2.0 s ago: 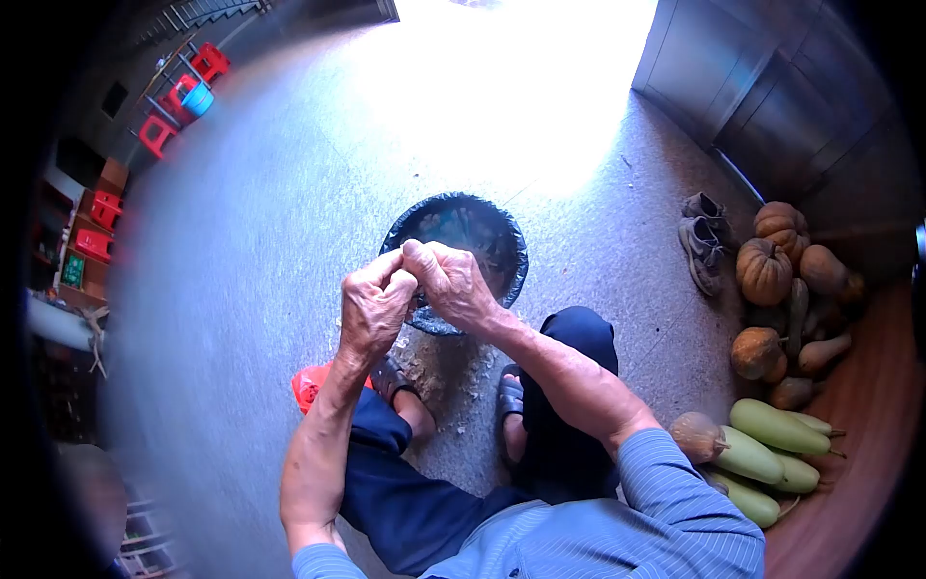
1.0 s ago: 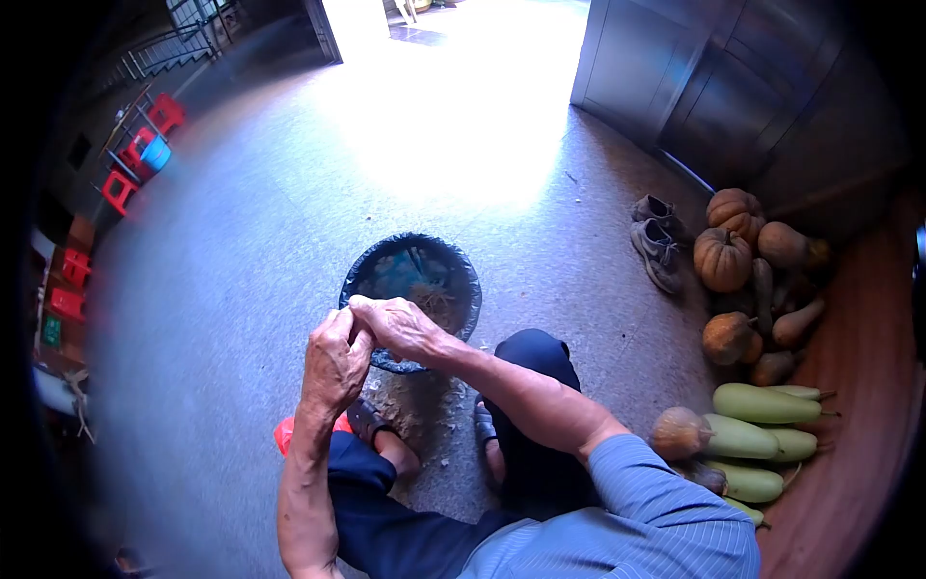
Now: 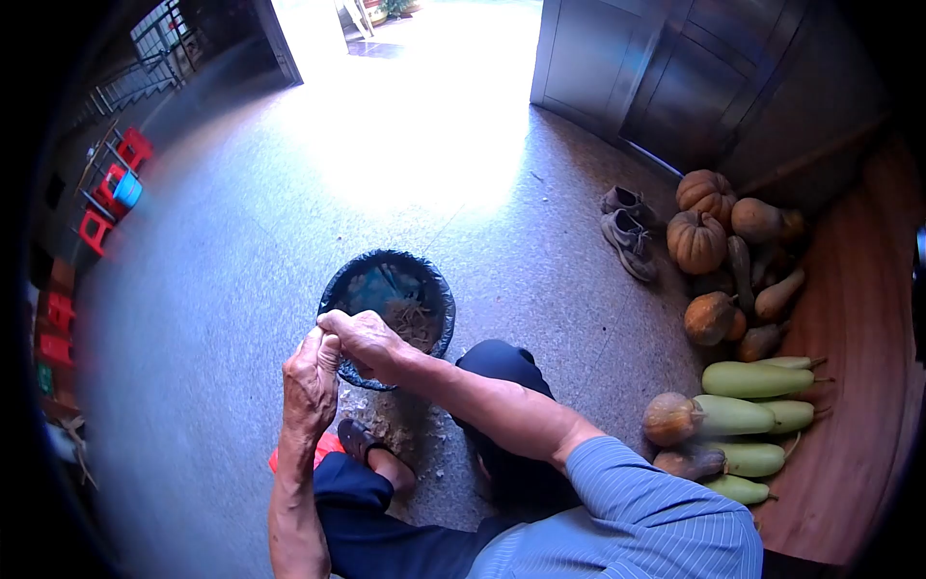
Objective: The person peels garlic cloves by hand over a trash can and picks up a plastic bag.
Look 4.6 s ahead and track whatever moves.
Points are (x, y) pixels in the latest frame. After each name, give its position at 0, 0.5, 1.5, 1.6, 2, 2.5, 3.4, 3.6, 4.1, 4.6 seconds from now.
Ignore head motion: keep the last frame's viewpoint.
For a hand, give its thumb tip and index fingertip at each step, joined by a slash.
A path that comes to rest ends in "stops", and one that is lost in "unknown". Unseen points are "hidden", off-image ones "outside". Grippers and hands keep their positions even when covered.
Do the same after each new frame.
white garlic bulb: hidden hidden (313, 320) (314, 320) (314, 323) (318, 327) (310, 347) (323, 344) stops
left hand: (331, 336)/(333, 334) (309, 328)/(317, 332) (294, 317)/(312, 312) (295, 318)/(312, 313) (297, 318)/(312, 311) (309, 325)/(319, 317) (327, 340)/(321, 341) (336, 344)/(324, 346) (319, 332)/(313, 332) (295, 322)/(311, 324)
right hand: (326, 317)/(341, 350) (303, 328)/(315, 334) (308, 331)/(302, 319) (309, 333)/(303, 320) (319, 319)/(313, 323) (330, 310)/(325, 320) (329, 310)/(325, 328) (327, 312)/(325, 332) (329, 316)/(328, 340) (338, 302)/(335, 319)

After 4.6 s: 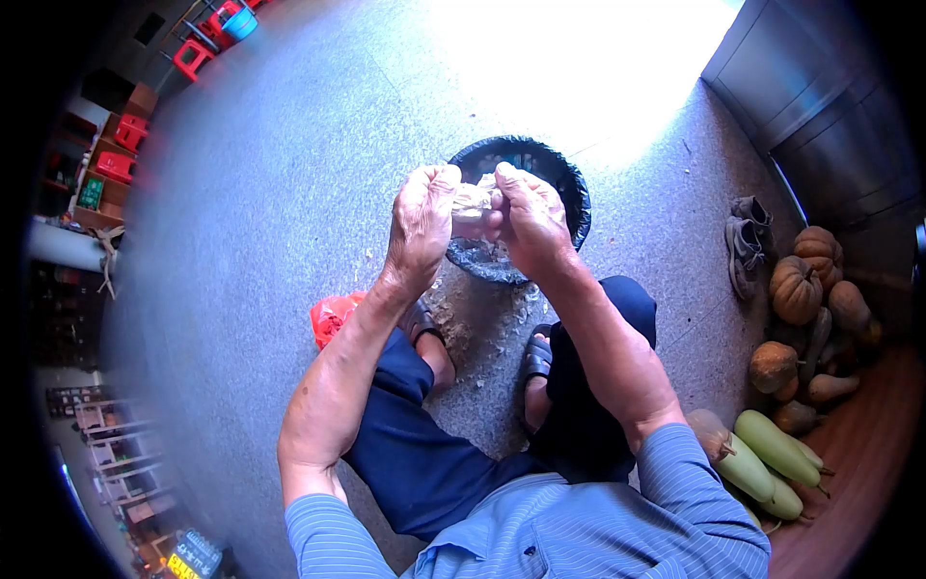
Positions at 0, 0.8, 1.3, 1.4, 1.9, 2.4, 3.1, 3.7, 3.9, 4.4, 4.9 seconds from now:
white garlic bulb: (475, 200) (477, 186) (494, 176) (484, 183) (489, 190) (487, 177) (447, 190) (447, 194) (445, 193) (434, 210) (435, 225)
left hand: (450, 167)/(462, 177) (440, 162)/(452, 169) (485, 188)/(486, 178) (492, 201)/(496, 187) (482, 194)/(485, 195) (464, 176)/(480, 196) (417, 172)/(434, 206) (412, 177)/(443, 202) (409, 178)/(437, 207) (408, 201)/(432, 209) (415, 204)/(442, 219)
right hand: (503, 167)/(490, 183) (489, 171)/(470, 183) (499, 173)/(478, 195) (496, 175)/(476, 198) (491, 172)/(490, 230) (492, 162)/(486, 213) (432, 200)/(428, 195) (448, 181)/(420, 208) (439, 185)/(422, 214) (428, 192)/(444, 246) (437, 217)/(454, 258)

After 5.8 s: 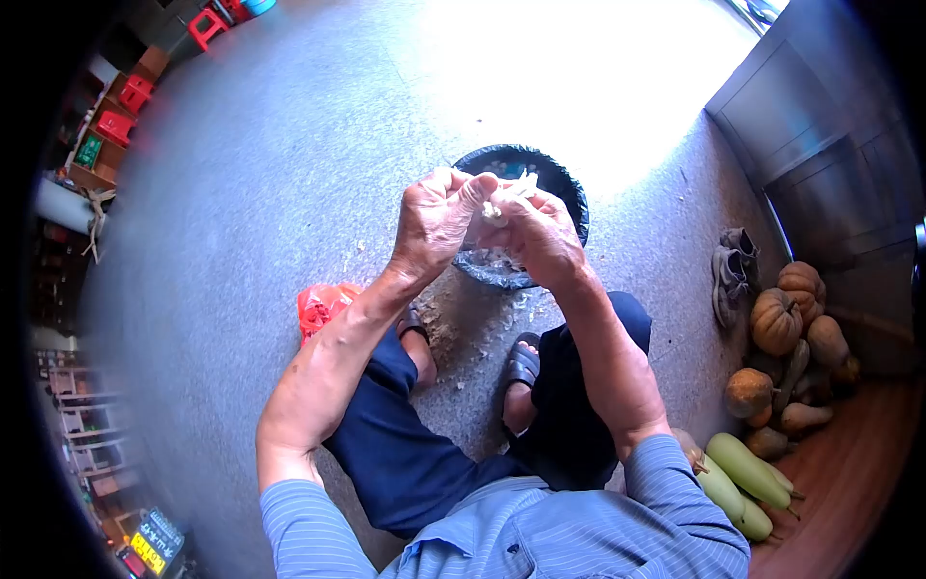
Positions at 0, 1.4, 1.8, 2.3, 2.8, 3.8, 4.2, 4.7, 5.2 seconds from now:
white garlic bulb: (501, 201) (515, 211) (508, 211) (499, 231) (510, 219) (514, 204) (518, 215) (519, 203) (503, 232)
left hand: (489, 179)/(483, 196) (464, 156)/(464, 184) (498, 184)/(500, 206) (501, 200)/(503, 209) (493, 200)/(494, 216) (491, 208)/(493, 205) (488, 201)/(492, 211) (485, 190)/(483, 191) (491, 218)/(482, 228)
right hand: (504, 193)/(483, 195) (518, 199)/(497, 201) (515, 202)/(498, 194) (500, 212)/(491, 192) (514, 196)/(496, 186) (520, 199)/(505, 202) (525, 201)/(509, 215) (520, 201)/(507, 207) (505, 223)/(496, 231)

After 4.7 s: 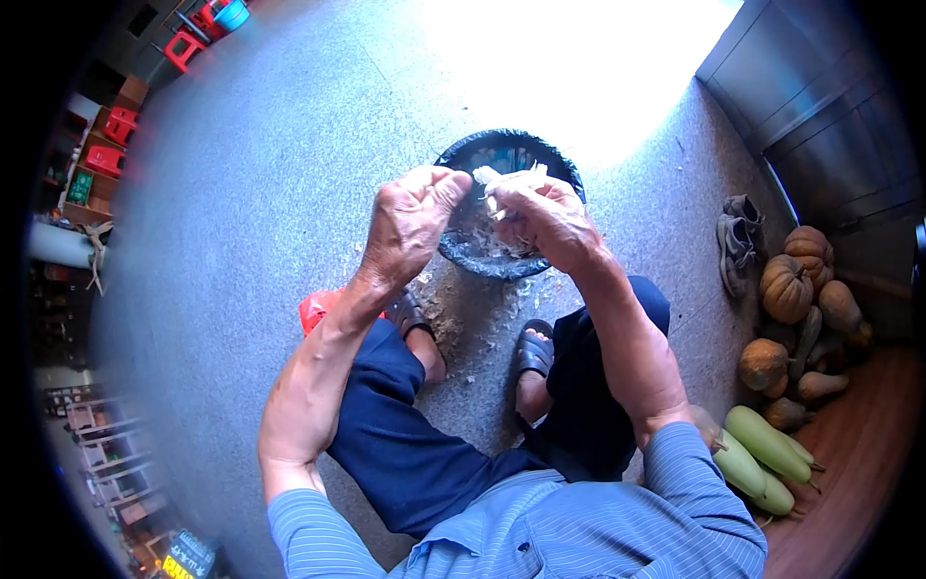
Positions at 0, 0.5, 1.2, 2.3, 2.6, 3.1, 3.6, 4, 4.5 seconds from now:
white garlic bulb: (503, 191) (489, 223) (503, 203) (510, 193) (512, 195) (459, 200) (464, 200) (492, 180) (502, 166)
left hand: (465, 182)/(464, 183) (474, 211)/(467, 222) (438, 166)/(456, 205) (298, 212)/(320, 223) (321, 366)/(327, 373) (322, 342)/(315, 338) (428, 198)/(434, 202) (466, 158)/(458, 181) (478, 141)/(487, 187)
right hand: (504, 189)/(492, 196) (490, 214)/(483, 223) (505, 182)/(493, 203) (512, 174)/(496, 183) (515, 175)/(499, 185) (456, 205)/(449, 204) (443, 207)/(445, 222) (494, 176)/(483, 203) (504, 161)/(493, 205)

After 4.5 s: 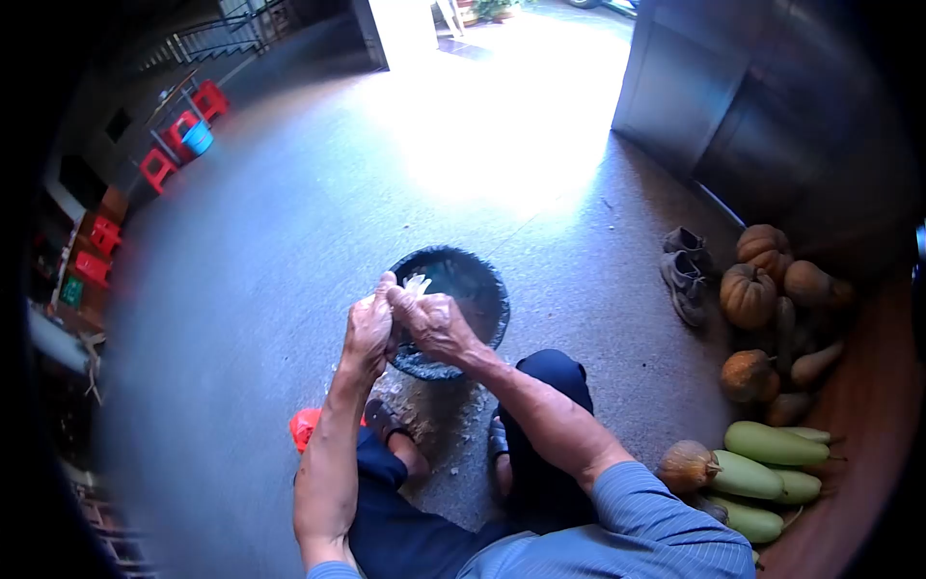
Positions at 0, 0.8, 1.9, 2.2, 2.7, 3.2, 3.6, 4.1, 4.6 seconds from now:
white garlic bulb: (402, 292) (396, 300) (353, 300) (354, 301) (388, 298) (411, 295) (409, 299) (411, 294) (402, 302)
left hand: (383, 276)/(397, 310) (375, 286)/(383, 307) (335, 279)/(357, 294) (337, 284)/(360, 296) (368, 286)/(389, 292) (407, 302)/(408, 287) (395, 292)/(398, 295) (407, 294)/(405, 282) (394, 293)/(398, 296)
right hand: (396, 291)/(403, 324) (387, 296)/(389, 316) (411, 276)/(413, 299) (432, 299)/(448, 286) (385, 303)/(382, 302) (421, 285)/(410, 294) (418, 290)/(409, 296) (412, 301)/(406, 306) (404, 307)/(395, 307)

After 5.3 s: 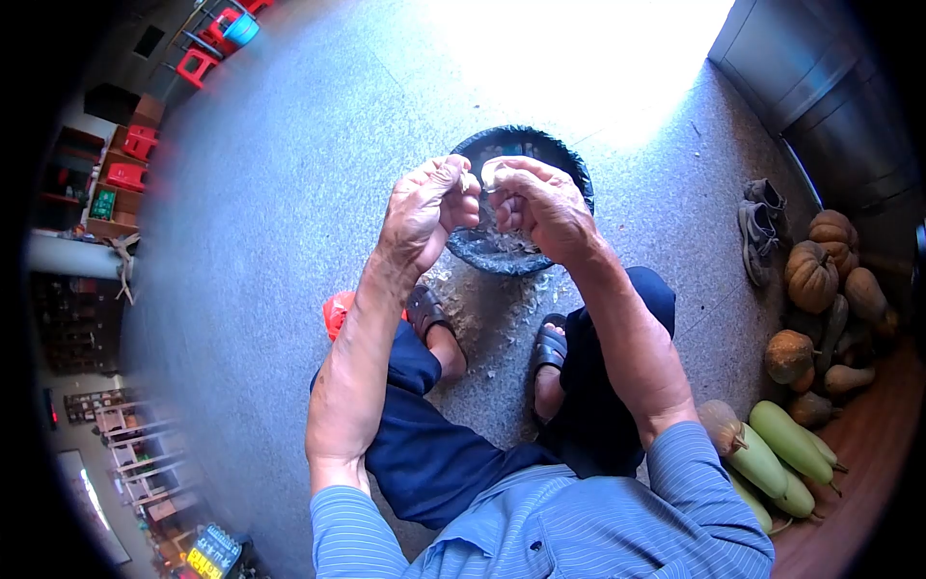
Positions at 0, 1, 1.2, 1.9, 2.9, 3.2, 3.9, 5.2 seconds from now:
white garlic bulb: (472, 181) (473, 183) (475, 181) (462, 184) (470, 199) (473, 205) (474, 187) (476, 197)
left hand: (448, 158)/(467, 166) (452, 157)/(466, 179) (450, 155)/(467, 177) (446, 172)/(455, 182) (468, 185)/(476, 193) (461, 183)/(473, 196) (465, 184)/(477, 195) (455, 181)/(479, 206)
right hand: (502, 173)/(490, 171) (500, 178)/(481, 176) (500, 179)/(481, 176) (498, 179)/(487, 172) (480, 185)/(482, 221) (479, 213)/(471, 214) (500, 171)/(488, 209) (479, 193)/(479, 218)

